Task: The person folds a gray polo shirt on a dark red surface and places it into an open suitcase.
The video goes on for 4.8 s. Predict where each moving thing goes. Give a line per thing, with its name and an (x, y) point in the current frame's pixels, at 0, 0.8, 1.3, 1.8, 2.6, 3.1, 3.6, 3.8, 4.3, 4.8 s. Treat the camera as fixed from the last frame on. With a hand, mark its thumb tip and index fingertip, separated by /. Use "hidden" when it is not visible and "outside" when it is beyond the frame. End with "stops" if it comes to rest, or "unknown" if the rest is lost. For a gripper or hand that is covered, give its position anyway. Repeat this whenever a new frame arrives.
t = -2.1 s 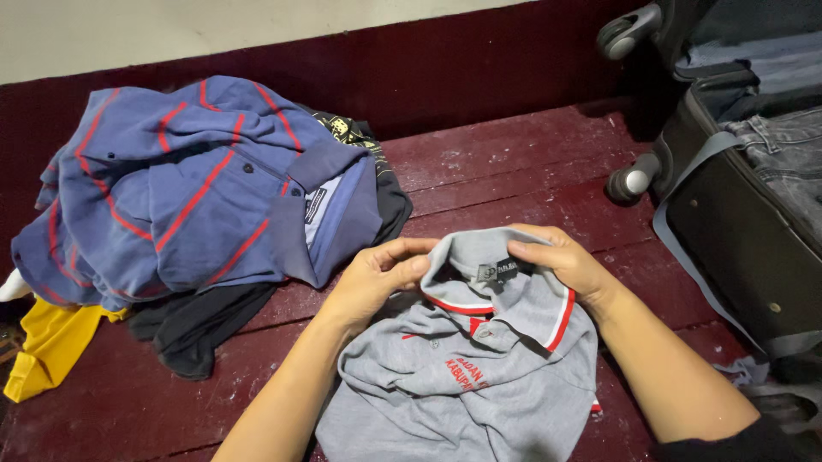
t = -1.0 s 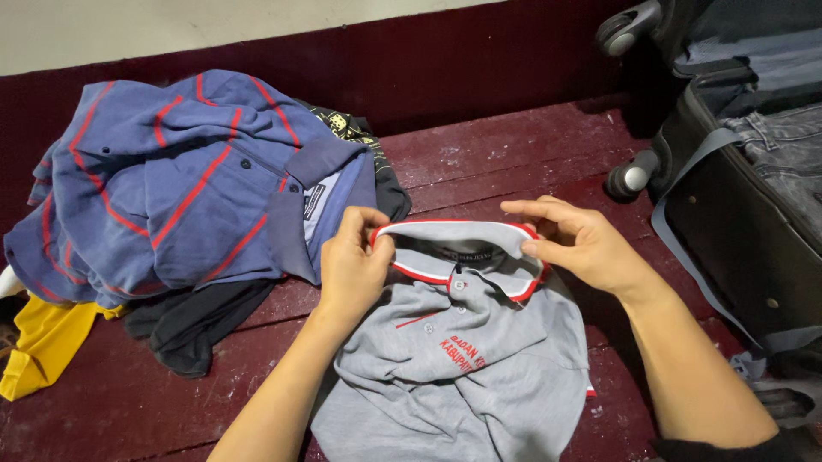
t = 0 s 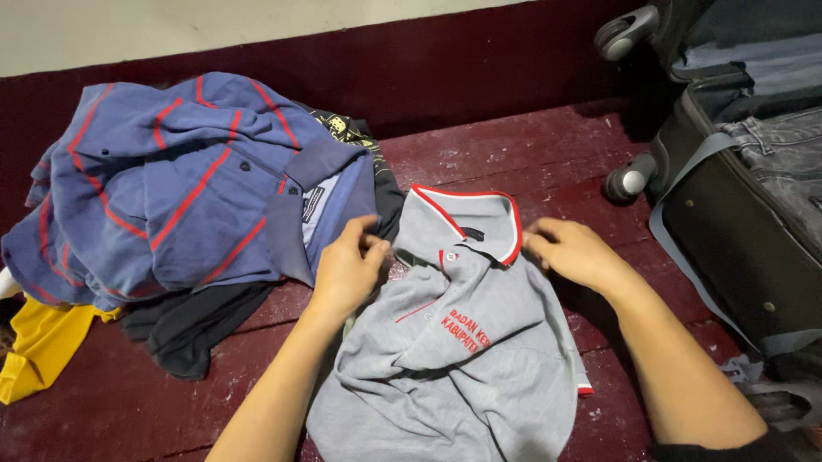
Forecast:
left hand: (382, 247)/(373, 222) (370, 226)/(367, 223) (409, 262)/(405, 222) (391, 253)/(401, 233) (386, 248)/(401, 240) (414, 251)/(412, 238) (409, 246)/(404, 231) (419, 257)/(403, 245) (405, 238)/(400, 227) (413, 252)/(404, 228)
right hand: (526, 240)/(526, 243) (538, 213)/(528, 212) (525, 230)/(516, 223) (542, 202)/(522, 221) (546, 220)/(529, 193) (536, 221)/(525, 204) (529, 221)/(523, 211) (516, 255)/(506, 226) (521, 228)/(504, 226) (535, 217)/(518, 221)

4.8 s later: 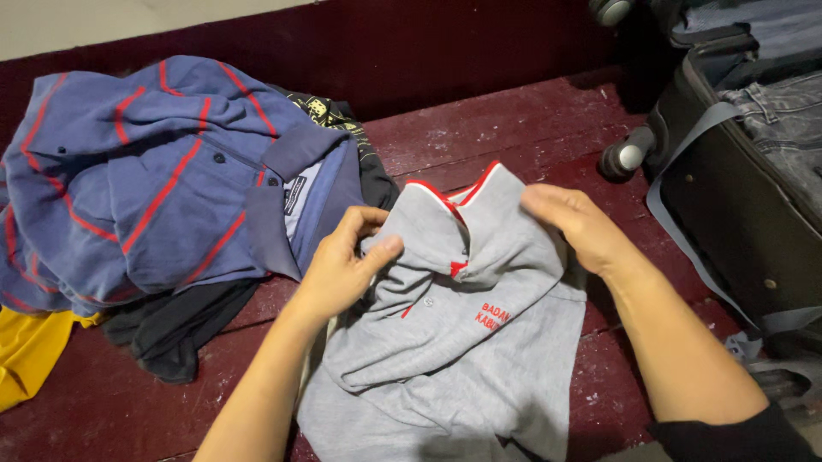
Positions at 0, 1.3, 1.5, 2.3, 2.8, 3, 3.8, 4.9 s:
gray polo shirt with red trim: (450, 329) (441, 312) (436, 316) (430, 307) (422, 310) (430, 323) stops
left hand: (398, 241)/(388, 216) (342, 229)/(322, 234) (334, 247)/(328, 234) (284, 206)/(289, 217) (323, 222)/(320, 198) (303, 221)/(295, 200) (356, 238)/(329, 217) (360, 243)/(362, 236)
right hand: (528, 199)/(511, 203) (536, 183)/(542, 188) (527, 227)/(520, 207) (555, 175)/(560, 164) (488, 309)/(469, 303) (521, 326)/(487, 318) (506, 218)/(521, 180) (498, 223)/(503, 160)

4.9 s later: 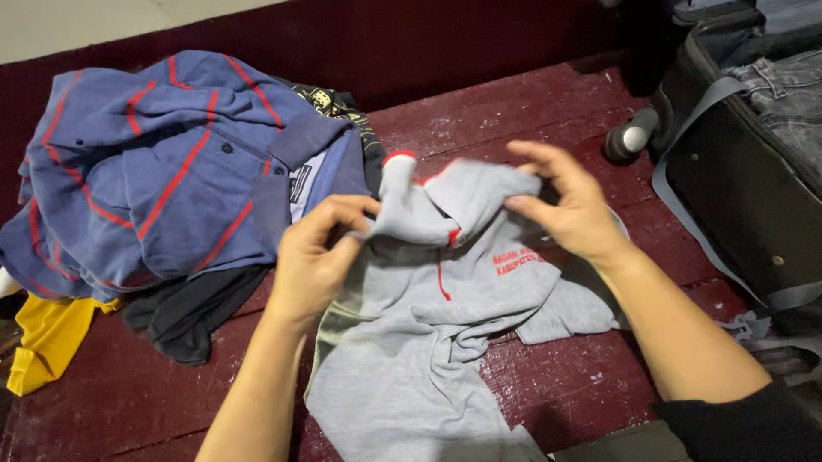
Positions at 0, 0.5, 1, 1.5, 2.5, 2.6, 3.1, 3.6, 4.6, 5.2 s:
gray polo shirt with red trim: (439, 311) (436, 311) (436, 314) (435, 314) (435, 316) (437, 312) (443, 320) (394, 360) (409, 288) (463, 297)
left hand: (366, 231)/(368, 224) (382, 231)/(378, 183) (400, 245)/(394, 209) (384, 227)/(382, 202) (399, 283)/(386, 223) (366, 264)/(348, 242) (393, 306)/(363, 271) (359, 368)/(328, 333) (585, 403)/(599, 367) (594, 423)/(626, 380)
right hand: (502, 211)/(507, 148) (503, 220)/(510, 193) (502, 234)/(502, 198) (508, 223)/(509, 193) (519, 235)/(516, 215) (524, 215)/(528, 197) (530, 239)/(540, 220) (418, 289)/(410, 264) (503, 141)/(484, 153) (598, 237)/(602, 230)

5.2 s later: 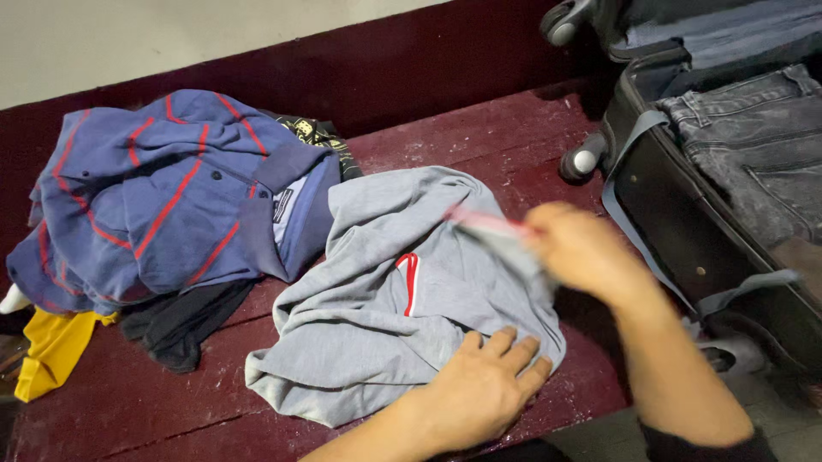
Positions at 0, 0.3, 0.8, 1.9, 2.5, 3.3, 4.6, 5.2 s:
gray polo shirt with red trim: (411, 295) (421, 296) (451, 288) (412, 302) (376, 301) (338, 277) (333, 287) (327, 291)
left hand: (521, 399)/(547, 360) (557, 404)/(570, 378) (333, 273)/(309, 245) (269, 324)/(259, 270) (165, 302)/(153, 302) (154, 195)/(119, 161) (116, 429)/(97, 427) (111, 424)/(103, 427)
right hand: (528, 238)/(533, 232) (506, 275)/(504, 241) (454, 327)/(447, 281) (381, 222)/(385, 205) (435, 164)/(441, 153) (421, 145)/(437, 91) (454, 232)/(461, 194) (477, 256)/(481, 219)

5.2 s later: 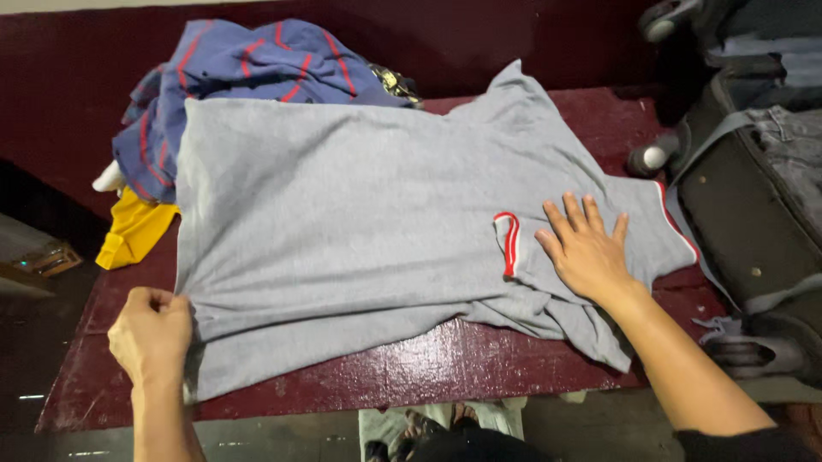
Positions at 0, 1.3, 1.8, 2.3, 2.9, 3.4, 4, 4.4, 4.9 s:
gray polo shirt with red trim: (398, 231) (422, 252) stops
left hand: (180, 302)/(171, 304) (306, 293)/(296, 253) (322, 310)/(301, 272) (375, 280)/(364, 250) (485, 261)/(481, 222) (485, 266)/(481, 225) (476, 258)/(464, 216) (478, 258)/(466, 215) (341, 272)/(328, 229)
right hand: (540, 236)/(550, 203) (559, 354)/(574, 279) (601, 308)/(614, 275) (582, 249)/(599, 214) (523, 271)/(530, 229) (558, 223)/(578, 191) (511, 257)/(516, 214) (567, 249)/(594, 212) (558, 251)/(581, 215)

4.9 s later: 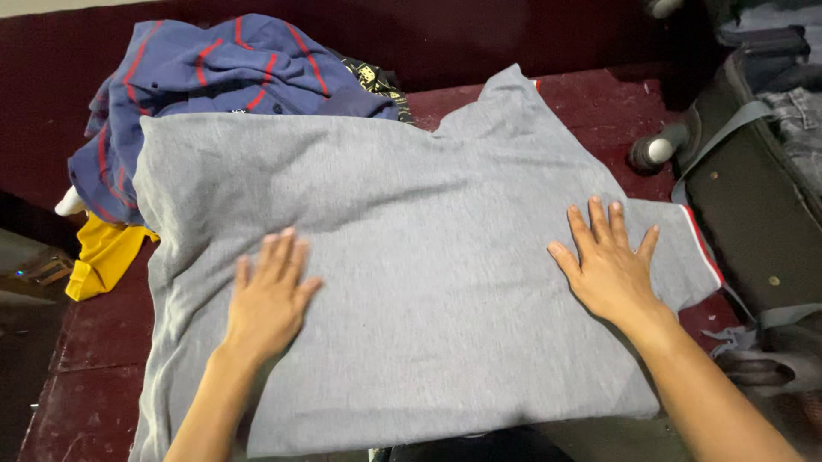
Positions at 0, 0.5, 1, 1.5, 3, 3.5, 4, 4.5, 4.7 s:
left hand: (325, 286)/(308, 242) (227, 331)/(207, 290) (330, 366)/(310, 315) (414, 388)/(392, 335) (453, 346)/(421, 285) (257, 341)/(209, 319) (307, 369)/(283, 321) (483, 305)/(471, 252) (378, 288)/(361, 246)
right hand: (553, 249)/(576, 209) (555, 248)/(576, 207) (499, 326)/(512, 269) (497, 329)/(510, 273) (520, 318)/(540, 268) (536, 324)/(551, 272) (548, 338)/(553, 279) (485, 272)/(494, 222) (487, 271)/(495, 224)

